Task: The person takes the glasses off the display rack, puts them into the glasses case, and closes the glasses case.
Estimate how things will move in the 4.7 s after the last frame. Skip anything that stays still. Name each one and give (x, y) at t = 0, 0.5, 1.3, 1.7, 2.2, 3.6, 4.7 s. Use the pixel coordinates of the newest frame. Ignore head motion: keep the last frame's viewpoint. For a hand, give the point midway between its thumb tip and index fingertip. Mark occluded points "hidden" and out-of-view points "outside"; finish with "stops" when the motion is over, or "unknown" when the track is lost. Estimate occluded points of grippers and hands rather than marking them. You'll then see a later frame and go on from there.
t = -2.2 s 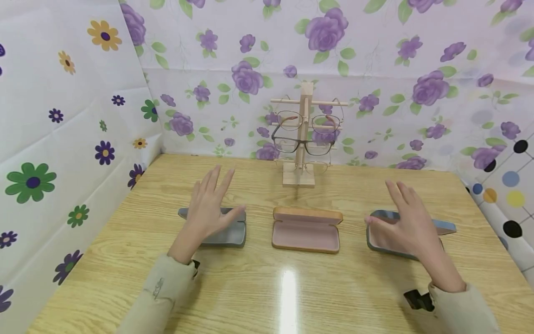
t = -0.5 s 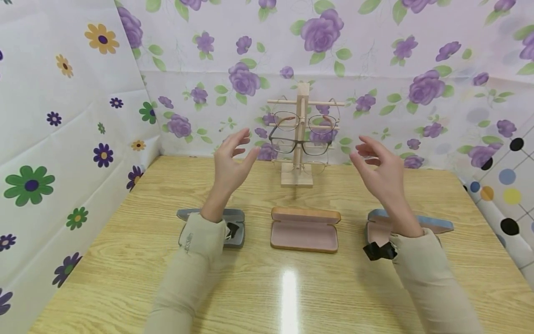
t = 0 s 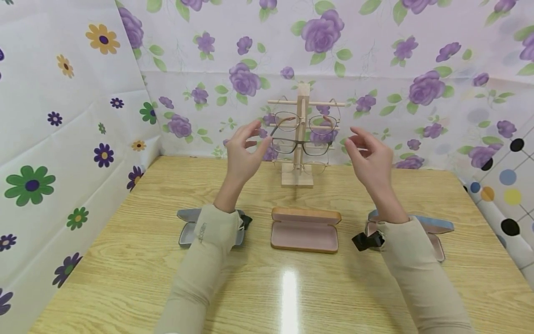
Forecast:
gold wire-frame glasses: (304, 121) (304, 121) (303, 120) (303, 120) (302, 120) (300, 132) (307, 160)
left hand: (263, 130) (268, 121) (273, 119) (270, 118) (266, 117) (258, 129) (264, 155)
right hand: (342, 134) (333, 124) (331, 119) (332, 118) (332, 119) (334, 133) (342, 161)

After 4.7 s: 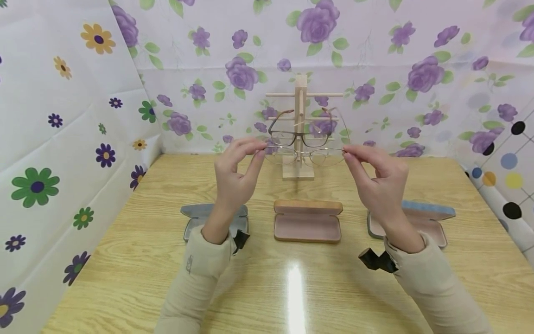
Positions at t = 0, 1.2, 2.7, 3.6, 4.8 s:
gold wire-frame glasses: (305, 152) (305, 179) (304, 205) stops
left hand: (262, 149) (266, 171) (272, 196) (273, 199) (274, 201)
right hand: (339, 152) (337, 179) (334, 202) (333, 202) unknown

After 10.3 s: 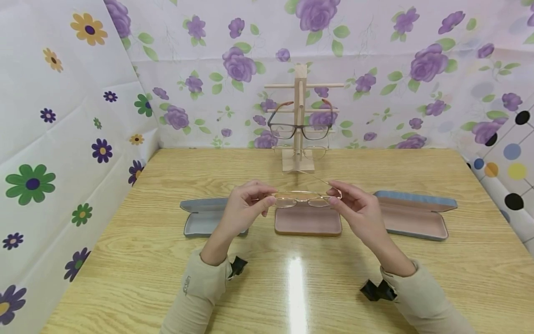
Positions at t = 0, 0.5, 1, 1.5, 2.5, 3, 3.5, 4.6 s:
gold wire-frame glasses: (302, 200) (303, 201) (303, 200) (302, 201) (295, 202) (285, 204) (276, 206) (261, 210)
left hand: (273, 195) (274, 195) (274, 194) (274, 194) (264, 196) (254, 198) (247, 200) (233, 206)
right hand: (325, 190) (325, 191) (325, 192) (323, 195) (317, 196) (310, 199) (300, 202) (284, 208)

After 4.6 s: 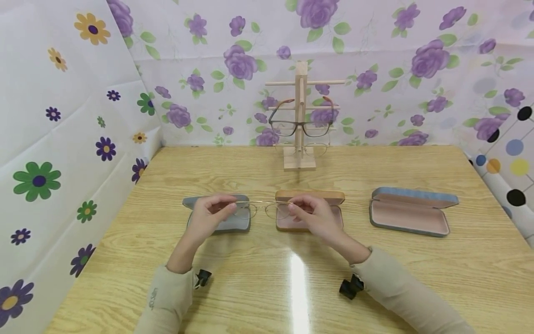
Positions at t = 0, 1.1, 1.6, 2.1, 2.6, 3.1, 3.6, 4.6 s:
gold wire-frame glasses: (262, 207) (251, 210) (247, 210) (242, 212) (233, 215) (226, 216) (222, 217) (221, 218)
left hand: (235, 203) (222, 207) (218, 207) (213, 209) (207, 213) (203, 213) (198, 215) (197, 216)
right hand: (285, 205) (276, 203) (271, 208) (266, 209) (257, 211) (251, 212) (245, 212) (242, 212)

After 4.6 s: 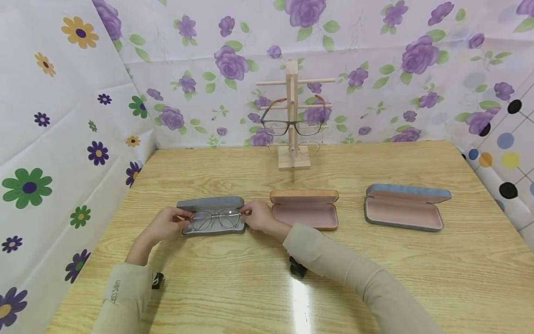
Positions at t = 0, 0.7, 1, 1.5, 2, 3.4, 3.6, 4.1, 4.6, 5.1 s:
left hand: (191, 218) (189, 217) (185, 216) (179, 202) (184, 201) (184, 209) (184, 211) (185, 214) (183, 221) (183, 215)
right hand: (237, 213) (236, 216) (238, 212) (238, 196) (236, 197) (234, 204) (234, 206) (234, 208) (235, 211) (237, 213)

